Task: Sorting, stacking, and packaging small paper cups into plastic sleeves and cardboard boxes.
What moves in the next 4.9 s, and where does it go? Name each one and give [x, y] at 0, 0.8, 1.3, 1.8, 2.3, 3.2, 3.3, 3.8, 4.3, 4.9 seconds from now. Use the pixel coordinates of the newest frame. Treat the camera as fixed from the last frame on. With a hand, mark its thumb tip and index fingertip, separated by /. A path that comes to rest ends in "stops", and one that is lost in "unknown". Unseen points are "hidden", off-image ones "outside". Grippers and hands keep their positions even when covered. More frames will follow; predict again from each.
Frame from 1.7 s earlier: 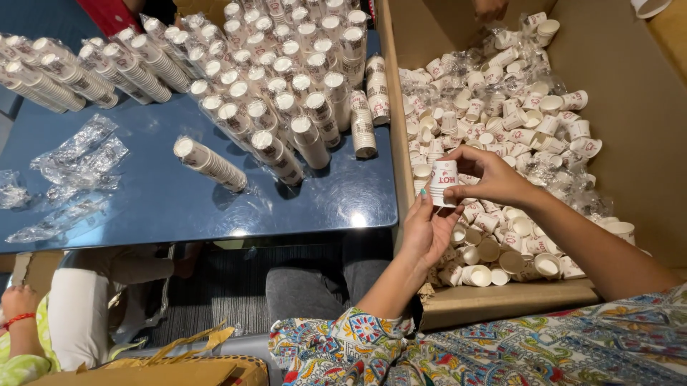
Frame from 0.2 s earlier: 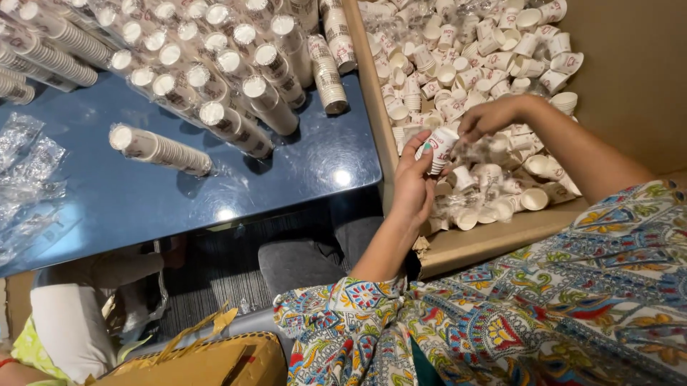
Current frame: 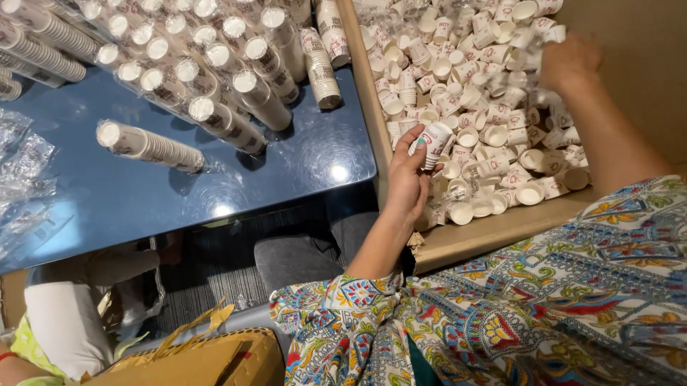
tall stack of paper cups: [432, 146] [430, 146] [448, 153] [447, 151] [450, 145] [450, 145] [447, 149] [448, 140] [453, 147] [450, 146]
crumpled clear plastic wrapper: [521, 66] [559, 77] hidden hidden hidden hidden hidden hidden hidden hidden
white paper cup with red print: hidden hidden hidden hidden hidden [464, 97] [450, 118] [448, 128] hidden hidden
left hand: [422, 145]/[422, 127] [422, 144]/[422, 127] [433, 145]/[436, 132] [427, 141]/[438, 132] [432, 140]/[438, 128] [435, 145]/[438, 131] [433, 143]/[439, 130] [427, 138]/[446, 127] [448, 147]/[448, 131] [445, 146]/[443, 128]
right hand: [534, 81]/[539, 69] [489, 144]/[478, 139] [481, 105]/[484, 89] [453, 113]/[454, 106] [459, 150]/[447, 146] [461, 108]/[447, 98] [453, 124]/[434, 117] [457, 139]/[427, 124] [455, 146]/[442, 140] [464, 163]/[448, 149]

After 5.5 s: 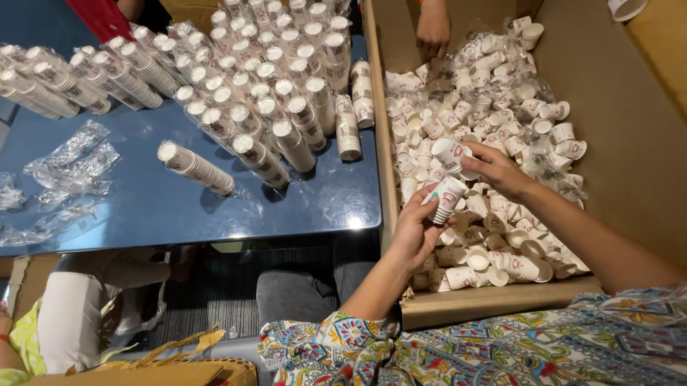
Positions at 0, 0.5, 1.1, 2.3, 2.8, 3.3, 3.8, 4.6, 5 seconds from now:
tall stack of paper cups: [444, 199] [439, 204] [427, 202] [436, 201] [453, 216] [443, 203] stops
short stack of paper cups: [454, 155] [451, 170] [448, 185] [474, 183] [470, 197] hidden hidden hidden hidden
left hand: [431, 197]/[437, 183] [429, 203]/[428, 178] [430, 197]/[430, 180] [435, 199]/[429, 189] [450, 211]/[454, 201] [449, 208]/[432, 181] [453, 209]/[441, 178] [448, 207]/[437, 178] [453, 211]/[442, 181]
right hand: [462, 162]/[449, 151] [457, 187]/[441, 170] [446, 210]/[434, 178] [462, 164]/[463, 172] [453, 185]/[457, 182] [448, 198]/[441, 181] [459, 258]/[439, 247] [478, 189]/[462, 171] [490, 189]/[472, 153]

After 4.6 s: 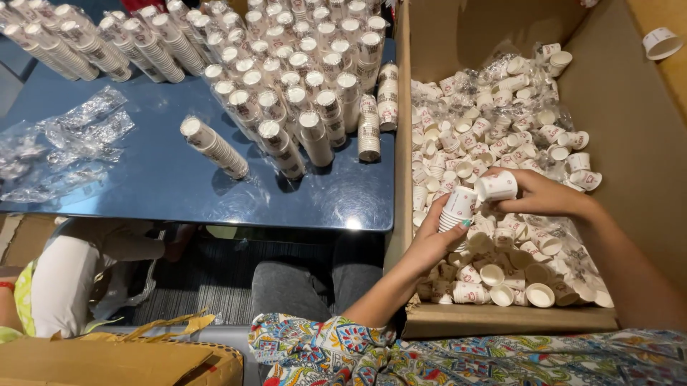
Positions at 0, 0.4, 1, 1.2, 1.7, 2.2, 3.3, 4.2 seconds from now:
white paper cup with red print: [496, 187] [502, 190] [468, 202] hidden hidden hidden hidden hidden
right hand: [496, 210]/[480, 190] [507, 211]/[494, 174] [473, 207]/[470, 158] [461, 244]/[451, 219] [465, 239]/[462, 232] [458, 189]/[447, 183] [454, 251]/[442, 240] [480, 203]/[466, 193]

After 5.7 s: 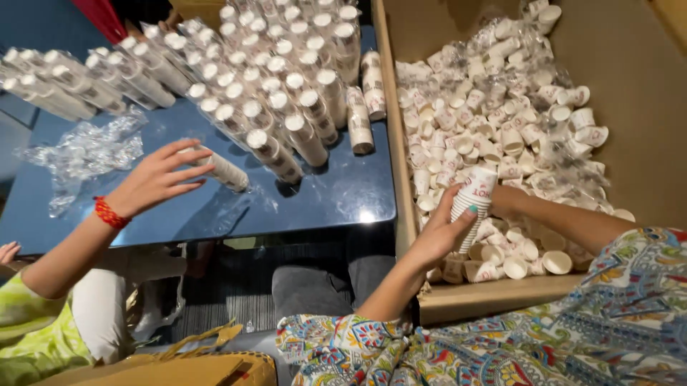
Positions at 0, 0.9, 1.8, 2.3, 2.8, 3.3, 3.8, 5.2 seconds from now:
tall stack of paper cups: [472, 208] [475, 214] [461, 202] [470, 205] [477, 216] [467, 203] [469, 202] [353, 173]
short stack of paper cups: hidden [500, 152] [461, 170] hidden hidden hidden hidden hidden
short stack of paper cups: hidden hidden hidden [481, 142] [498, 150] [473, 163] hidden hidden
left hand: [473, 209]/[468, 185] [476, 217]/[473, 192] [460, 208]/[448, 177] [471, 211]/[460, 178] [475, 220]/[468, 186] [467, 216]/[453, 176] [468, 215]/[456, 176] [371, 194]/[338, 172]
right hand: [481, 211]/[469, 200] [511, 125]/[480, 149] [472, 184]/[467, 175] [480, 151]/[481, 135] [501, 130]/[475, 150] [478, 176]/[476, 169] [463, 187]/[468, 182] [553, 153]/[554, 144]

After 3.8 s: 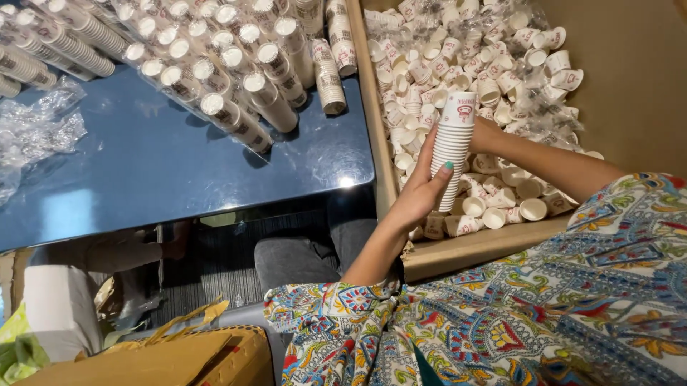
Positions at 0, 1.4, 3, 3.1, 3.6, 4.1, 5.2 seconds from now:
tall stack of paper cups: [452, 150] [328, 126] [331, 139] stops
clear plastic sleeve: hidden [543, 115] [541, 105] [532, 110] [553, 118] [481, 68] [501, 105]
left hand: [452, 165]/[438, 125] [350, 150]/[313, 129] [429, 160]/[425, 149] [456, 175]/[454, 159] [467, 202]/[463, 182] [454, 159]/[429, 133] [442, 156]/[415, 123]
right hand: [444, 138]/[450, 134] [535, 96]/[536, 87] [517, 61]/[519, 56] [509, 78]/[503, 59] [540, 106]/[528, 96] [548, 57]/[539, 43] [543, 128]/[531, 109]

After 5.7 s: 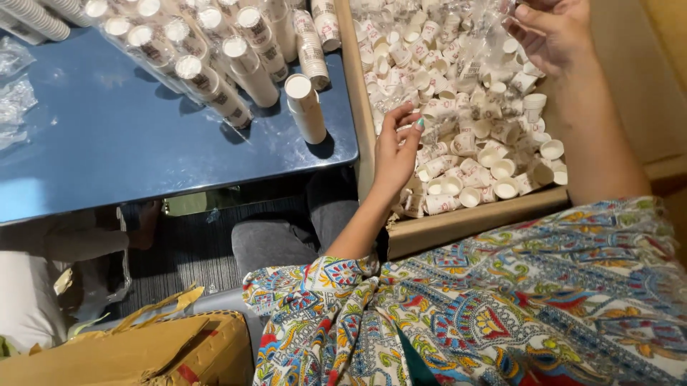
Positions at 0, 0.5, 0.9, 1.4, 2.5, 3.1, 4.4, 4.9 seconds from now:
tall stack of paper cups: [306, 109] [306, 109] [306, 109] [306, 109] [306, 109] [310, 118] [392, 164] [367, 164]
clear plastic sleeve: [483, 48] [437, 90] [401, 69] [417, 81] [343, 63] [310, 115] [391, 160] [367, 160]
left hand: [417, 126]/[406, 104] [394, 114]/[414, 116] [392, 112]/[393, 96] [361, 130]/[360, 105] [274, 98]/[284, 106] [301, 129]/[298, 139] [317, 113]/[326, 114] [365, 127]/[340, 103]
right hand: [515, 8]/outside [474, 78]/[469, 65] [422, 53]/[383, 79] [358, 75]/[338, 78] [309, 69]/[310, 73] [320, 119]/[329, 122] [386, 66]/[379, 84] [384, 69]/[386, 66]

